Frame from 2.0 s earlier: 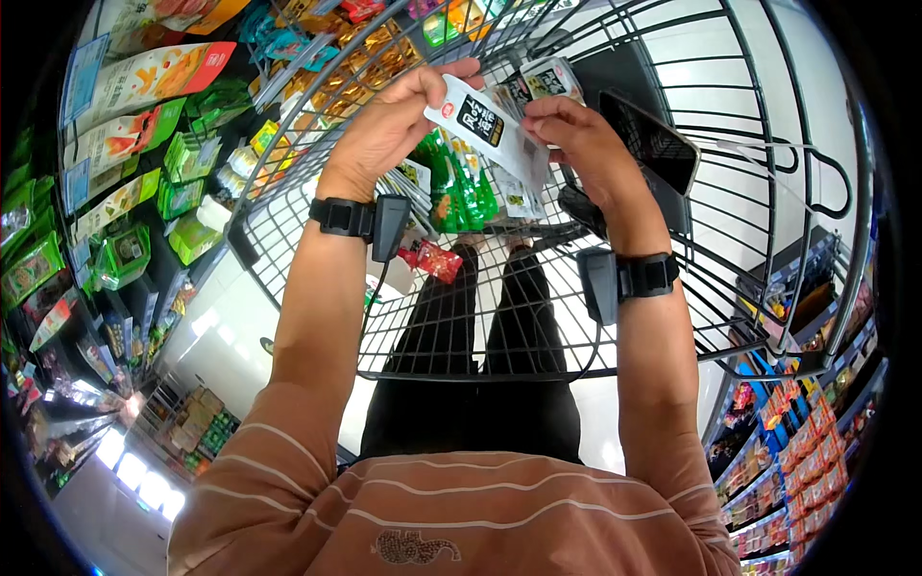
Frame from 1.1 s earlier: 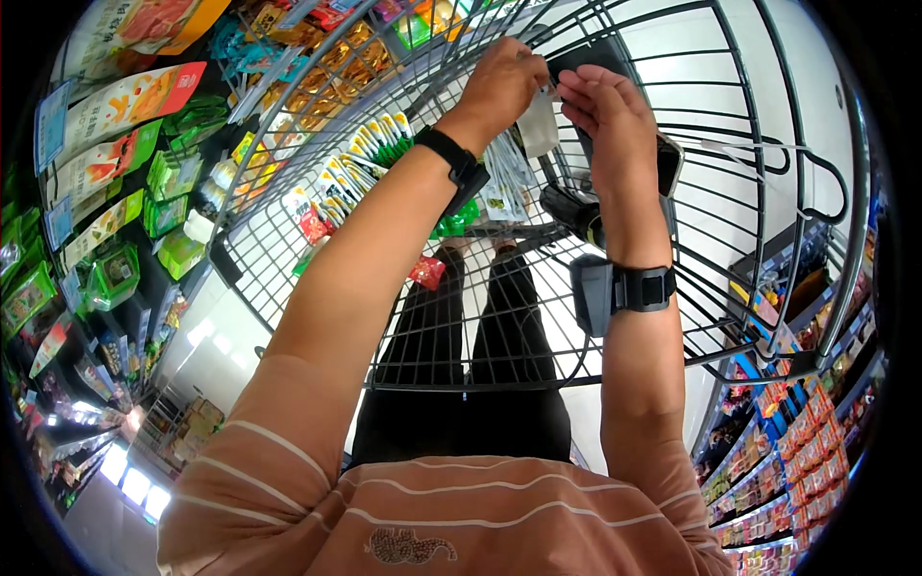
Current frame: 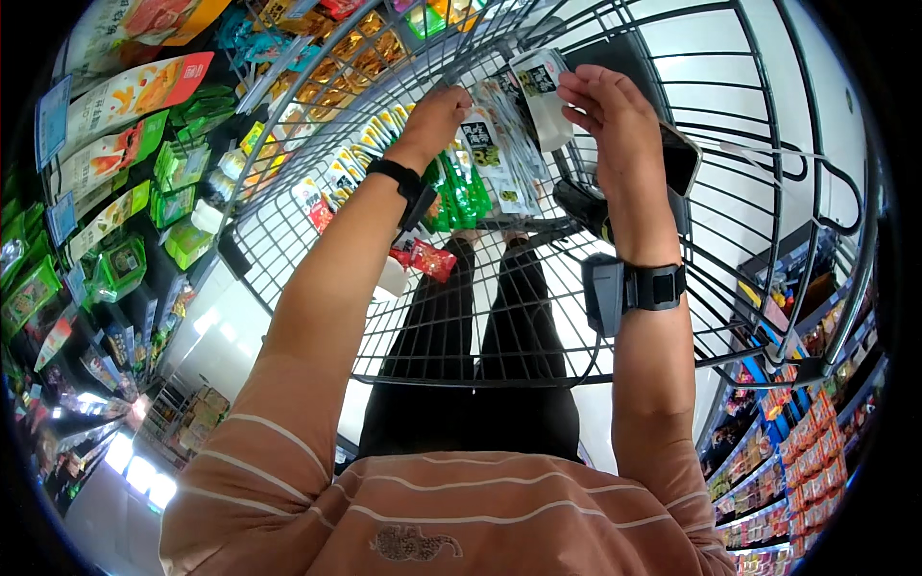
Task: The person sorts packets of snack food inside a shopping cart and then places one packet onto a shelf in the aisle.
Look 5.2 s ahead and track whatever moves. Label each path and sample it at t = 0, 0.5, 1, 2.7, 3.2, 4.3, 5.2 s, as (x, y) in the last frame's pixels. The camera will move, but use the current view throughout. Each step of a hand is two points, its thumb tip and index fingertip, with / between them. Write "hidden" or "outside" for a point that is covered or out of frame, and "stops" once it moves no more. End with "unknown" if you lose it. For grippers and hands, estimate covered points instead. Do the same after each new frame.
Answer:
white seaweed snack packet: (484, 144) (498, 134) (493, 117) (540, 96) stops
white seaweed snack packet: hidden hidden hidden (490, 153) (490, 153) (491, 155) (481, 123)
left hand: (467, 107)/(462, 102) (466, 73)/(466, 77) (451, 62)/(451, 62) (498, 67)/(501, 52) (479, 118)/(472, 100) (487, 122)/(473, 110) (438, 70)/(443, 74)
right hand: (597, 78)/(577, 67) (545, 94)/(533, 91) (532, 102)/(517, 102) (610, 71)/(595, 57) (603, 74)/(587, 61) (592, 71)/(576, 61) (531, 104)/(515, 106)

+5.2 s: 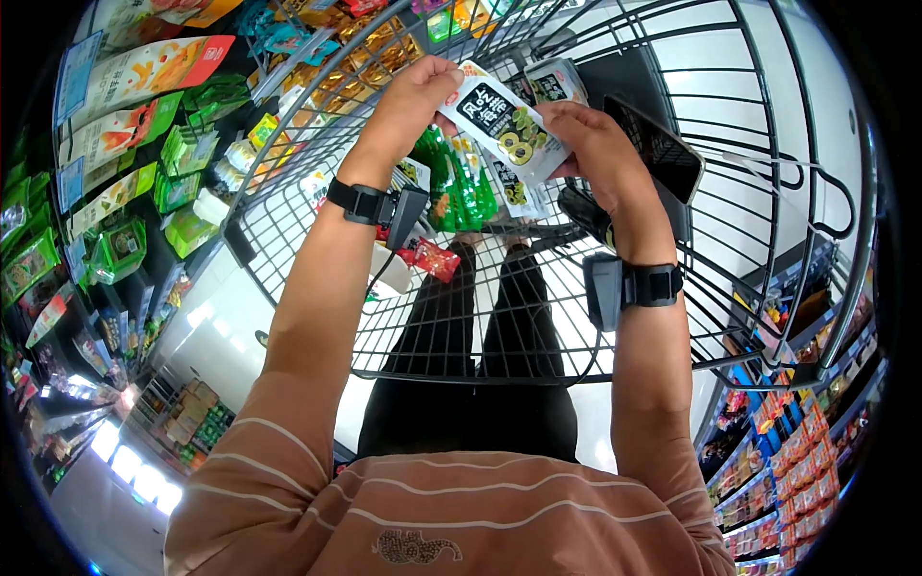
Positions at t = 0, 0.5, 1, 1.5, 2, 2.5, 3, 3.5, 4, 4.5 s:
white seaweed snack packet: (503, 124) (508, 111) (495, 106) (562, 101) stops
white seaweed snack packet: (513, 190) (513, 190) (513, 190) (513, 190) (513, 190) (513, 190) (511, 173) (519, 131) (513, 108) (506, 104)
left hand: (462, 72)/(466, 77) (460, 84)/(465, 74) (461, 69)/(461, 73) (540, 56)/(545, 50) (517, 76)/(519, 63) (512, 157)/(497, 134) (498, 142)/(498, 137) (479, 78)/(482, 81) (464, 57)/(470, 62) (455, 85)/(462, 86)
right hand: (550, 111)/(534, 112) (554, 118)/(539, 111) (586, 98)/(566, 93) (623, 89)/(606, 76) (626, 92)/(608, 76) (613, 89)/(596, 76) (611, 88)/(594, 75) (596, 90)/(578, 82) (564, 108)/(546, 101) (583, 103)/(561, 93)

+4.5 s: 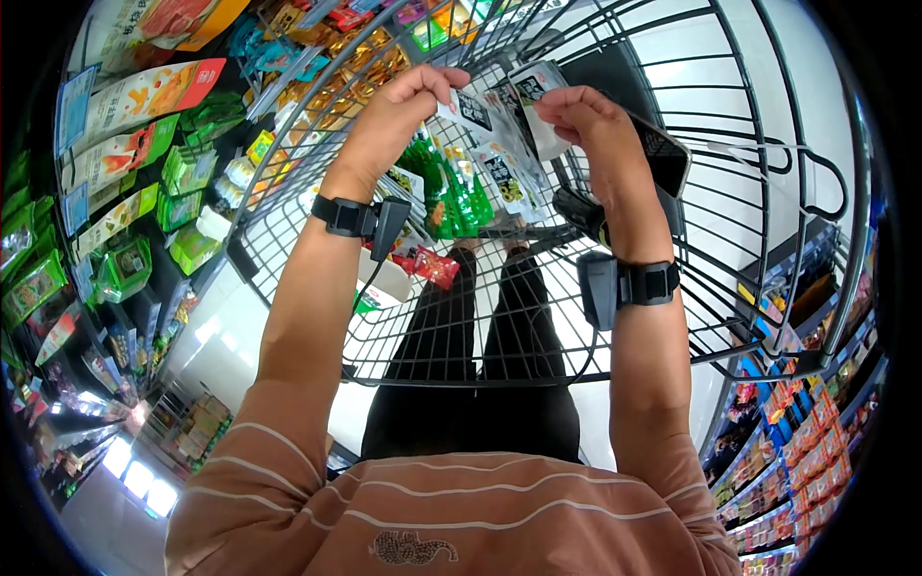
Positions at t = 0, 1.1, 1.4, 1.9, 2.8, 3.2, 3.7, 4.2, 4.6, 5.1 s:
white seaweed snack packet: (475, 115) (554, 114) (538, 89) (538, 89) (538, 89) (538, 89) (538, 89) (538, 89) hidden hidden
white seaweed snack packet: (503, 179) (503, 179) (503, 179) (508, 181) (499, 129) (498, 120) (505, 116) (512, 120) (550, 114) (539, 110)
left hand: (439, 95)/(446, 96) (529, 68)/(538, 68) (504, 85)/(510, 74) (508, 157)/(485, 134) (464, 67)/(465, 76) (451, 67)/(460, 69) (450, 101)/(459, 94) (471, 85)/(481, 78) (533, 79)/(541, 71) (502, 162)/(500, 139)
right hand: (565, 104)/(543, 96) (601, 86)/(583, 74) (601, 87)/(582, 76) (594, 90)/(574, 78) (540, 111)/(525, 107) (544, 116)/(526, 113) (551, 109)/(532, 103) (592, 87)/(572, 75) stops

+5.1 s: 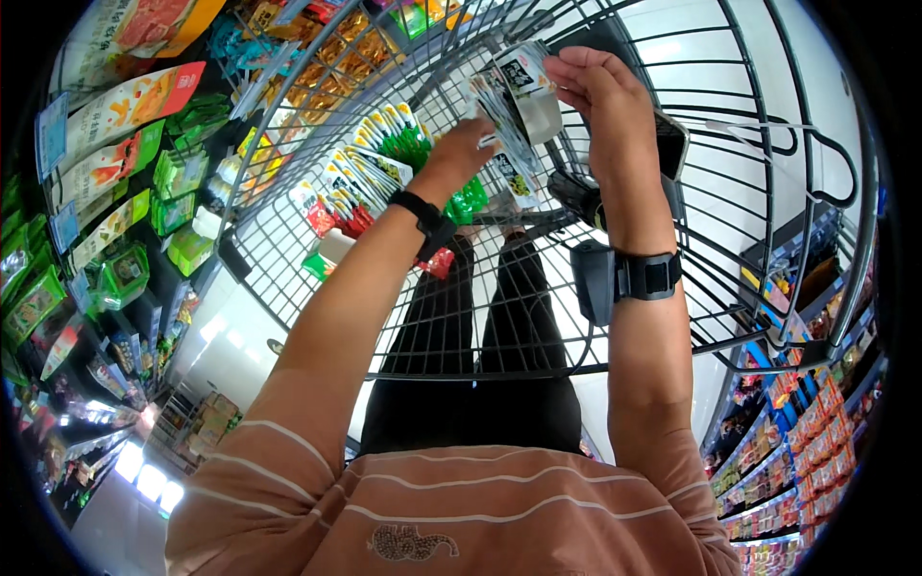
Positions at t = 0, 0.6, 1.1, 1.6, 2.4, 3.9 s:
white seaweed snack packet: (507, 167) (507, 167) (508, 163) (504, 162) (460, 141) (486, 97)
left hand: (493, 147)/(491, 125) (519, 158)/(488, 130) (508, 162)/(490, 136) (481, 158)/(477, 148) (429, 73)/(432, 81) (443, 86)/(454, 79)
right hand: (585, 64)/(564, 50) (584, 68)/(561, 54) (580, 67)/(559, 54) (565, 71)/(546, 61) (515, 101)/(505, 95) (573, 68)/(553, 58)

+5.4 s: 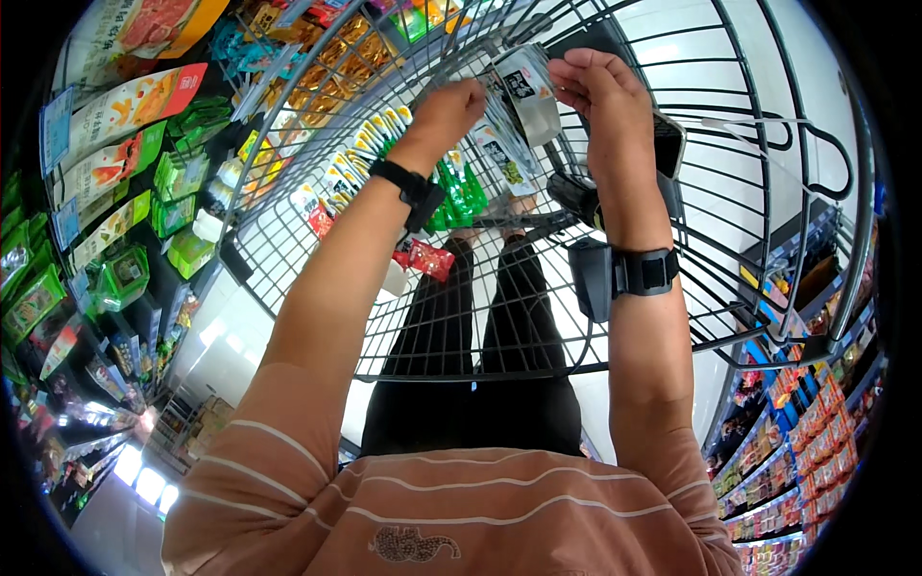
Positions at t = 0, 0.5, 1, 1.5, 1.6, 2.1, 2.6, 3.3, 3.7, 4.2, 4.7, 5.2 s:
white seaweed snack packet: (503, 161) (504, 162) (482, 161) (448, 127) (443, 123) (427, 117) (433, 114) (513, 99) (522, 99) (511, 80) stops
white seaweed snack packet: hidden hidden hidden hidden hidden hidden (487, 153) (487, 153) (487, 153) (492, 153) (475, 147) (468, 116)
left hand: (484, 105)/(482, 90) (507, 152)/(482, 117) (465, 118)/(456, 119) (414, 69)/(426, 82) (407, 67)/(423, 77) (401, 66)/(413, 61) (412, 91)/(413, 82) (498, 59)/(502, 48) (501, 63)/(503, 49) (483, 131)/(461, 118) (464, 118)/(455, 116) (422, 61)/(429, 68)
right hand: (588, 65)/(569, 53) (582, 67)/(564, 56) (560, 71)/(542, 64) (516, 104)/(502, 102) (519, 106)/(504, 101) (510, 123)/(494, 119) (521, 119)/(501, 108) (573, 74)/(562, 61) (567, 76)/(557, 63) (567, 78)/(549, 65) (560, 79)/(543, 68) (521, 104)/(507, 100)

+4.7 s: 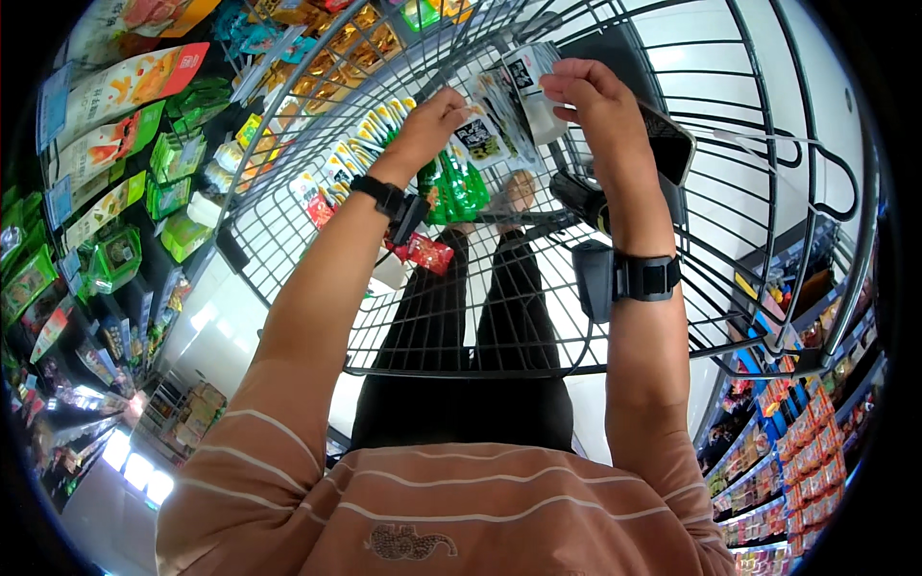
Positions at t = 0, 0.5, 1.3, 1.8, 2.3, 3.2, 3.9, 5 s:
white seaweed snack packet: (480, 140) (473, 109) (477, 101) (485, 103) (551, 87) (536, 75) stops
white seaweed snack packet: hidden hidden (501, 138) (501, 138) (501, 138) (501, 138) (493, 140) (465, 83)
left hand: (469, 110)/(460, 108) (431, 49)/(438, 58) (428, 83)/(436, 78) (433, 78)/(446, 79) (510, 62)/(524, 57) (488, 118)/(482, 95) (492, 116)/(480, 110) (425, 32)/(442, 39)
right hand: (572, 76)/(555, 64) (531, 99)/(516, 95) (539, 104)/(523, 99) (586, 69)/(565, 58) (599, 65)/(577, 52) (593, 66)/(572, 56) (586, 68)/(563, 61) (534, 104)/(514, 90)

